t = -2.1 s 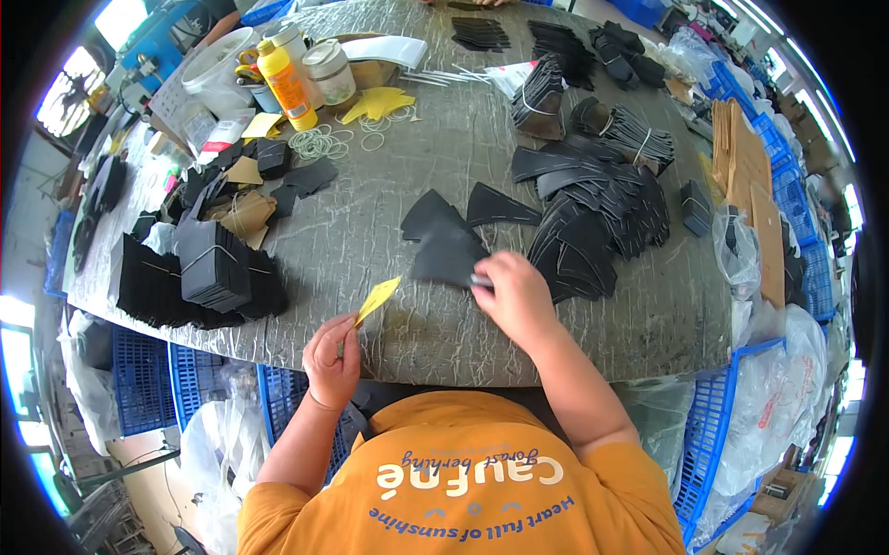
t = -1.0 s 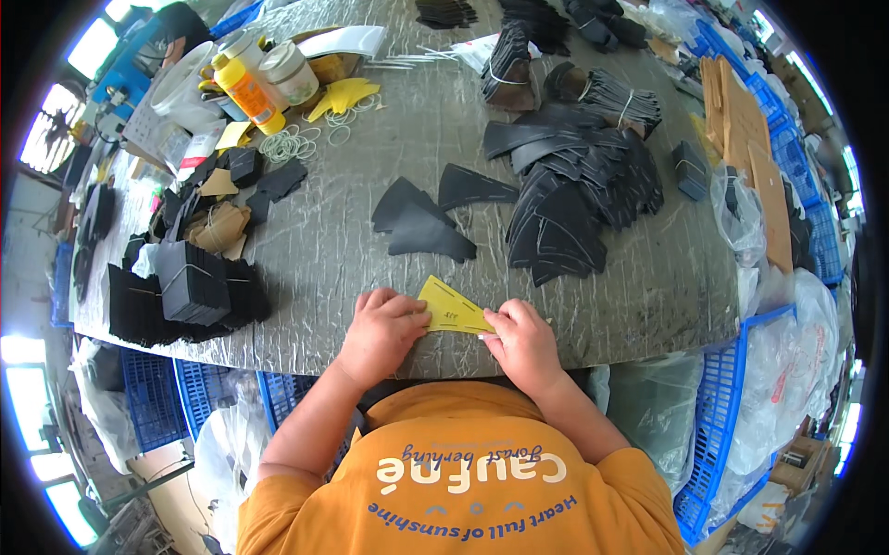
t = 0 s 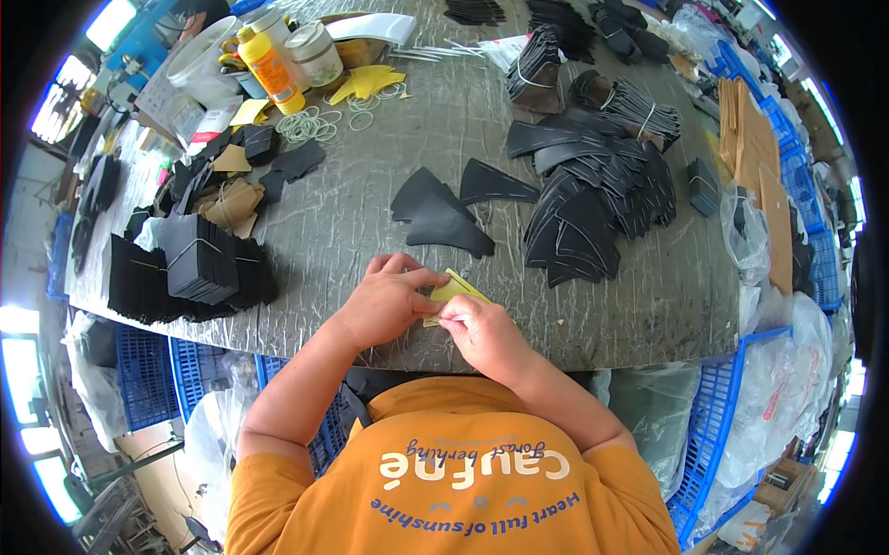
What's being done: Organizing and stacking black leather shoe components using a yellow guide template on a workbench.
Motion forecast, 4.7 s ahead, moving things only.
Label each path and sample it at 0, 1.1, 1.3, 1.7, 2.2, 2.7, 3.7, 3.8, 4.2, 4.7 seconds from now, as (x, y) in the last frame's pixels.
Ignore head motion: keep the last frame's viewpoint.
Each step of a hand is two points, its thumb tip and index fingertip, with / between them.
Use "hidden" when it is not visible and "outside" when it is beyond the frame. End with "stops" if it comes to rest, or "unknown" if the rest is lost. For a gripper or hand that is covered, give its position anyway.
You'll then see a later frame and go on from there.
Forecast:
yellow guide template: (457, 291) (463, 306) (462, 312) (452, 351) (437, 328) (456, 309) (452, 314) (452, 312) (449, 297) (453, 310)
white marking pen: (435, 319) (525, 320) (517, 292) (498, 266) (476, 237) (511, 326) (497, 334) (503, 327) (429, 331) (486, 324)
black flared leather piece: hidden hidden hidden (475, 294) (573, 235) stops
black flared leather piece: (446, 225) (446, 225) (446, 225) (446, 225) (444, 222) (471, 328) hidden hidden hidden hidden
left hand: (417, 319)/(440, 314) (420, 314)/(440, 311) (418, 334)/(433, 319) (415, 374)/(422, 355) (399, 348)/(407, 336) (426, 342)/(431, 324) (408, 329)/(429, 322) (410, 328)/(431, 322) (413, 329)/(426, 325) (416, 326)/(432, 322)
right hand: (440, 324)/(447, 320) (523, 317)/(527, 319) (513, 303)/(513, 289) (502, 304)/(502, 292) (473, 252)/(477, 234) (490, 340)/(497, 307) (489, 338)/(490, 321) (489, 326)/(492, 314) (428, 334)/(437, 331) (479, 326)/(483, 323)

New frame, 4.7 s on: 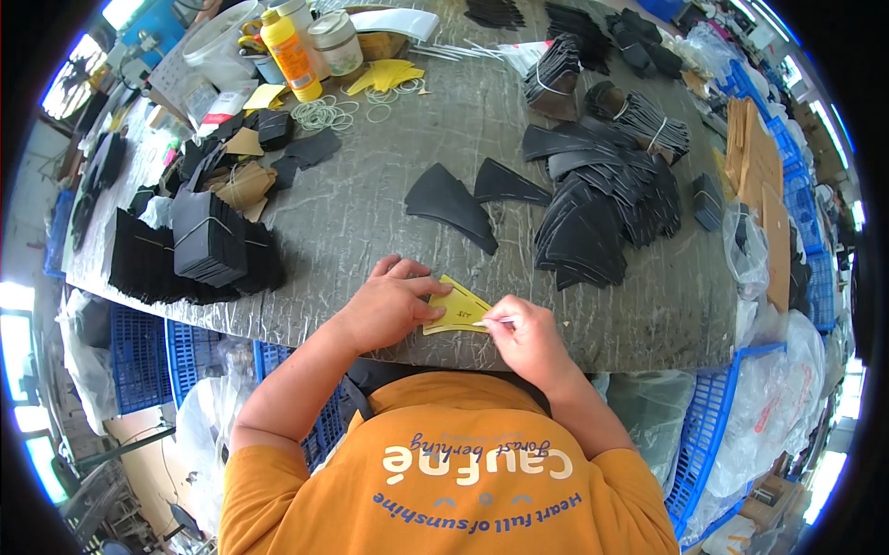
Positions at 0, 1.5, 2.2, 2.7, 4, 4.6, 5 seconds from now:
yellow guide template: (460, 308) (461, 310) (451, 358) (420, 313) (460, 309) (459, 302) (458, 297)
white marking pen: (493, 323) (517, 318) (487, 259) (467, 222) (498, 337) (491, 315) (445, 328)
black flared leather piece: hidden hidden (506, 281) (591, 255) stops
left hand: (422, 322)/(438, 318) (420, 323)/(437, 320) (410, 377)/(420, 358) (384, 335)/(394, 323) (424, 323)/(441, 311) unknown
right hand: (486, 324)/(490, 322) (513, 317)/(520, 316) (532, 294)/(534, 280) (467, 239)/(471, 220) (485, 341)/(490, 318) (474, 315)/(477, 316) (436, 332)/(444, 328)

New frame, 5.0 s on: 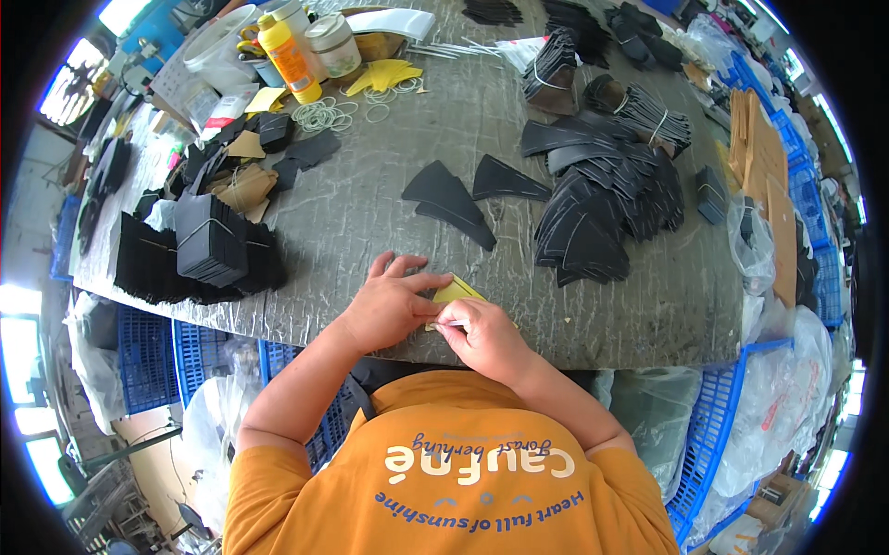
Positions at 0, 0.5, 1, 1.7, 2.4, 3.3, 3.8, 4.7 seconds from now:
yellow guide template: (458, 294) (464, 308) (460, 307) (451, 360) (449, 351) (409, 293) (456, 308) (454, 309)
white marking pen: (444, 325) (528, 323) (474, 290) (473, 303) (567, 249) (490, 322) (491, 333) (504, 315)
black flared leather piece: hidden hidden hidden (452, 306) (541, 249) (590, 242) stops
black flared leather piece: (443, 194) (443, 194) (443, 194) (443, 194) (443, 194) (457, 307) hidden hidden
left hand: (426, 323)/(443, 315) (424, 320)/(442, 312) (425, 320)/(443, 314) (415, 382)/(424, 357) (410, 362)/(421, 345) (373, 312)/(377, 306) (425, 333)/(431, 322) (412, 322)/(431, 316)
right hand: (436, 328)/(444, 325) (515, 328)/(523, 324) (477, 291)/(482, 291) (484, 320)/(483, 309) (562, 266)/(568, 243) (485, 334)/(487, 311) (486, 338)/(489, 316) (491, 316)/(497, 315)

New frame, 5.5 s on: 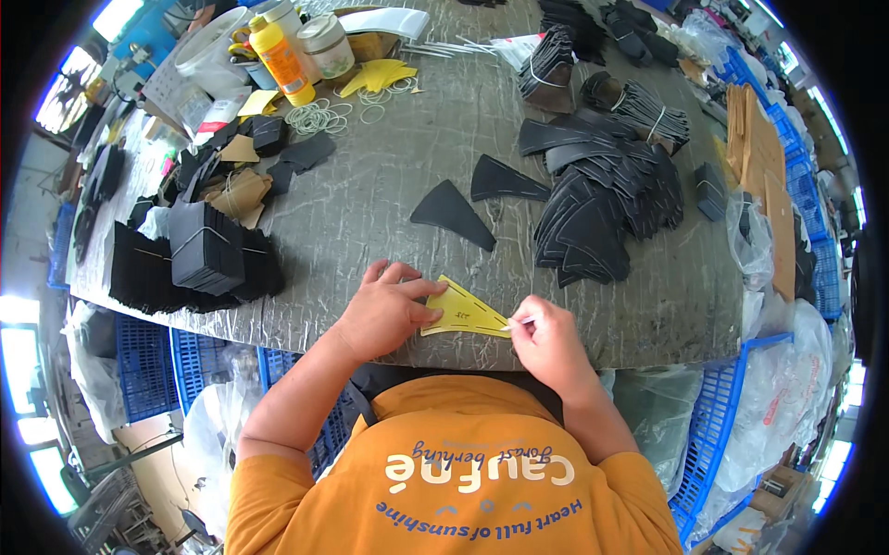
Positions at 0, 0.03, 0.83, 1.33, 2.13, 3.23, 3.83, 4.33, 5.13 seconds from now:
yellow guide template: (460, 311) (461, 311) (453, 309) (458, 322) (444, 333) (469, 305) (466, 304) (471, 305) (462, 300)
white marking pen: (517, 325) (523, 324) (463, 287) (497, 286) (476, 230) (504, 330) (504, 328) (522, 318) (480, 321)
left hand: (417, 325)/(435, 320) (416, 325)/(435, 320) (418, 325)/(436, 321) (414, 350)/(431, 333) (403, 350)/(414, 336) (437, 332)/(445, 317) (429, 322)/(445, 308) (433, 317)/(453, 306) (433, 315)/(454, 307)
right hand: (505, 323)/(512, 323) (516, 322)/(523, 323) (465, 292)/(470, 291) (498, 300)/(496, 286) (474, 247)/(479, 223) (493, 340)/(501, 315) (492, 336)/(496, 316) (505, 316)/(509, 304) (467, 325)/(475, 325)

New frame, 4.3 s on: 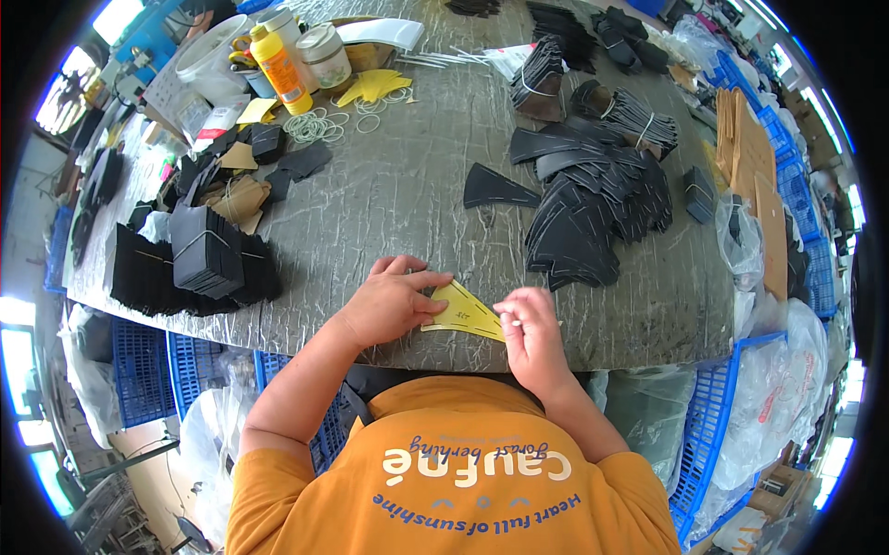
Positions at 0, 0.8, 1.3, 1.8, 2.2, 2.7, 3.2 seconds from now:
yellow guide template: (463, 311) (454, 306) (454, 310) (459, 310) (380, 293) stops
white marking pen: (511, 321) (471, 325) (466, 288) (521, 327) (470, 304) (596, 246) hidden
black flared leather piece: hidden hidden hidden hidden (445, 311) (567, 244) (554, 258)
left hand: (425, 322)/(444, 310) (425, 320)/(446, 312) (426, 319)/(443, 310) (423, 320)/(440, 311) (348, 312)/(354, 289) (338, 300)/(336, 280) (390, 262)/(379, 230)
right hand: (495, 319)/(499, 307) (459, 329)/(466, 328) (466, 291)/(468, 289) (515, 325)/(521, 325) (473, 324)/(475, 305) (586, 261)/(597, 245) (435, 283)/(430, 237)

